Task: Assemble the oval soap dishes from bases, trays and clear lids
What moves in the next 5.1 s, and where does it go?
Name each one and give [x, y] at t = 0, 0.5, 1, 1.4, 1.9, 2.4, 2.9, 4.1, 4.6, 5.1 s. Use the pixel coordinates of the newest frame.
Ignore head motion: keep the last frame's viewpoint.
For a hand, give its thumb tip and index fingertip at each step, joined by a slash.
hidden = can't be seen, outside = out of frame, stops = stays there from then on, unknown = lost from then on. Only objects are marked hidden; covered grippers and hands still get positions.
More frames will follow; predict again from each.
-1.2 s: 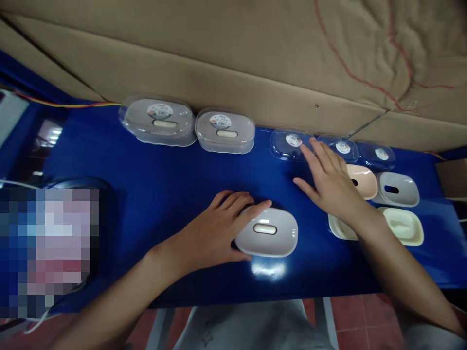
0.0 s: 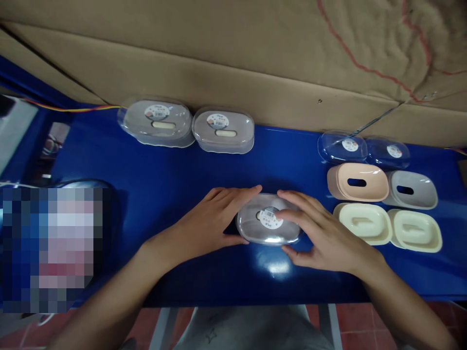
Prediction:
grey oval soap dish with cream base: [268, 222] [269, 220] [267, 218] [285, 167] [280, 141] stops
clear oval lid with sticker: [269, 218] [268, 216] [267, 216] [286, 163] [281, 136] stops
cream oval base: [363, 223] [363, 223] [363, 223] [363, 223] [363, 223] [361, 226] [273, 228] hidden hidden hidden
peach slotted oval tray: [358, 183] [358, 183] [358, 183] [358, 183] [358, 183] [358, 183] [358, 183] [279, 231] stops
left hand: [248, 238]/[261, 188] [252, 242]/[263, 193] [251, 237]/[263, 191] [251, 222]/[262, 188] [249, 222]/[262, 192] [252, 231]/[269, 198] [255, 240]/[275, 205] [261, 242]/[272, 192] [260, 249]/[275, 202] [260, 249]/[273, 207]
right hand: [287, 241]/[275, 217] [286, 241]/[274, 215] [276, 240]/[268, 204] [287, 186]/[293, 153] [296, 161]/[308, 115] [338, 250]/[338, 228] [312, 230]/[296, 206] [280, 262]/[276, 216] [272, 256]/[266, 217] [317, 192]/[323, 162]

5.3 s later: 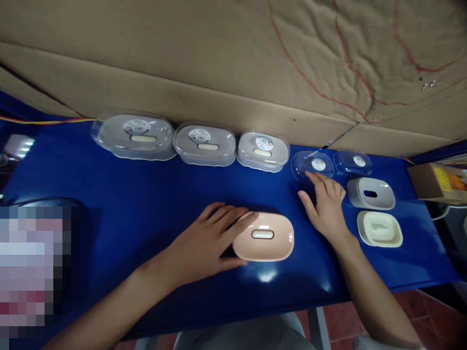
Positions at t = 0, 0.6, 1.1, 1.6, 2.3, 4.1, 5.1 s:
peach slotted oval tray: [263, 236] [258, 239] [263, 240] [266, 258] [271, 253] [264, 217] [272, 221]
clear oval lid with sticker: [313, 166] [308, 196] [311, 199] [263, 239] [264, 232] [260, 211] [267, 219]
left hand: [247, 257]/[257, 218] [242, 256]/[256, 218] [241, 253]/[254, 208] [247, 258]/[255, 197] [251, 256]/[255, 201] [226, 225]/[245, 200] unknown
right hand: [300, 194]/[304, 172] [302, 212]/[307, 180] [308, 214]/[312, 193] [263, 261]/[256, 235] [261, 258]/[255, 219] [305, 230]/[305, 191] [272, 237]/[272, 212]

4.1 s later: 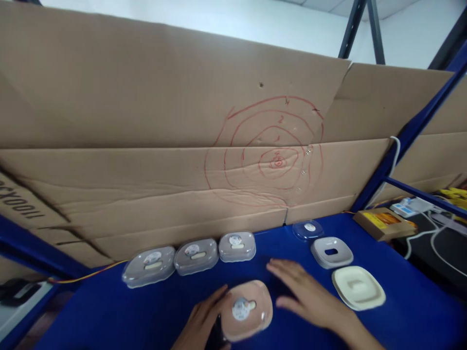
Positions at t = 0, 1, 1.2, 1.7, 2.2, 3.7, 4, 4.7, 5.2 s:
peach slotted oval tray: [246, 311] [255, 321] [256, 316] [257, 318] [256, 304] [252, 295] [252, 296] [252, 299] [253, 301]
clear oval lid with sticker: [245, 308] [254, 319] [256, 315] [257, 314] [255, 301] [252, 293] [252, 294] [253, 297] [254, 298]
right hand: [279, 311]/[268, 271] [270, 346]/[260, 306] [271, 341]/[265, 302] outside/[264, 286] [272, 326]/[263, 277] [273, 327]/[265, 268] [272, 331]/[267, 265] [273, 324]/[261, 276] [274, 319]/[264, 281]

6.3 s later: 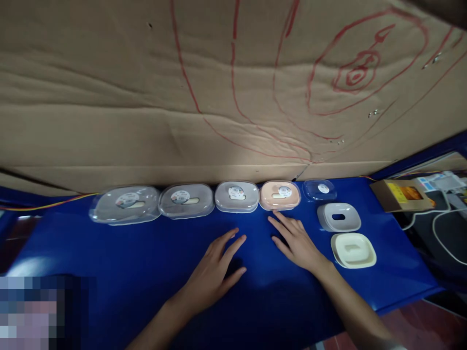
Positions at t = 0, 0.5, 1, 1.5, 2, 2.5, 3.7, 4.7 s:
cream oval base: [353, 250] [353, 250] [274, 242] [245, 258] [244, 257] [218, 263] hidden hidden
grey slotted oval tray: [339, 217] [339, 217] [339, 217] [339, 218] [315, 218] [254, 253] [247, 263] [246, 257]
left hand: [239, 266]/[245, 237] [239, 265]/[246, 237] [249, 297]/[257, 252] [236, 281]/[248, 245] [230, 280]/[243, 237] [233, 295]/[228, 223] [231, 283]/[244, 239] [236, 279]/[242, 234]
right hand: [275, 238]/[267, 219] [358, 240]/[370, 226] [286, 264]/[289, 243] [334, 226]/[341, 205] [315, 236]/[323, 213] [264, 270]/[263, 240] [254, 289]/[249, 249] [256, 279]/[251, 240]

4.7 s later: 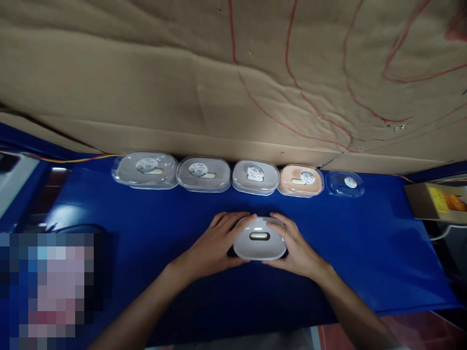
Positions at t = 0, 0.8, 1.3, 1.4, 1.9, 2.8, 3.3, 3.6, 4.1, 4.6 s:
grey slotted oval tray: [259, 238] [259, 242] [259, 242] [258, 240] [271, 218] [267, 224] [270, 220] [269, 222] [267, 225] [265, 236]
left hand: [246, 256]/[258, 216] [246, 266]/[259, 222] [243, 258]/[258, 221] [241, 259]/[258, 220] [242, 239]/[254, 213] [245, 236]/[254, 218] [245, 236]/[255, 218] [245, 236]/[256, 218] [247, 244]/[253, 212] [247, 256]/[252, 209]
right hand: [264, 260]/[265, 223] [264, 265]/[263, 230] [263, 261]/[263, 230] [263, 261]/[262, 227] [270, 237]/[274, 209] [267, 242]/[269, 218] [270, 238]/[272, 214] [270, 240]/[271, 215] [270, 243]/[268, 219] [270, 256]/[266, 226]

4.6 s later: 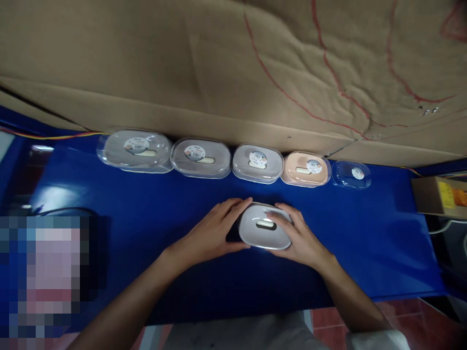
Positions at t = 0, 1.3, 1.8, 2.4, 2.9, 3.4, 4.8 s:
clear oval lid with sticker: [351, 175] [351, 175] [351, 175] [351, 175] [351, 175] [351, 175] [344, 191]
right hand: [269, 244]/[267, 215] [269, 245]/[267, 216] [273, 244]/[266, 219] [269, 244]/[262, 219] [267, 246]/[265, 214] [266, 245]/[264, 213] [331, 200]/[354, 179]

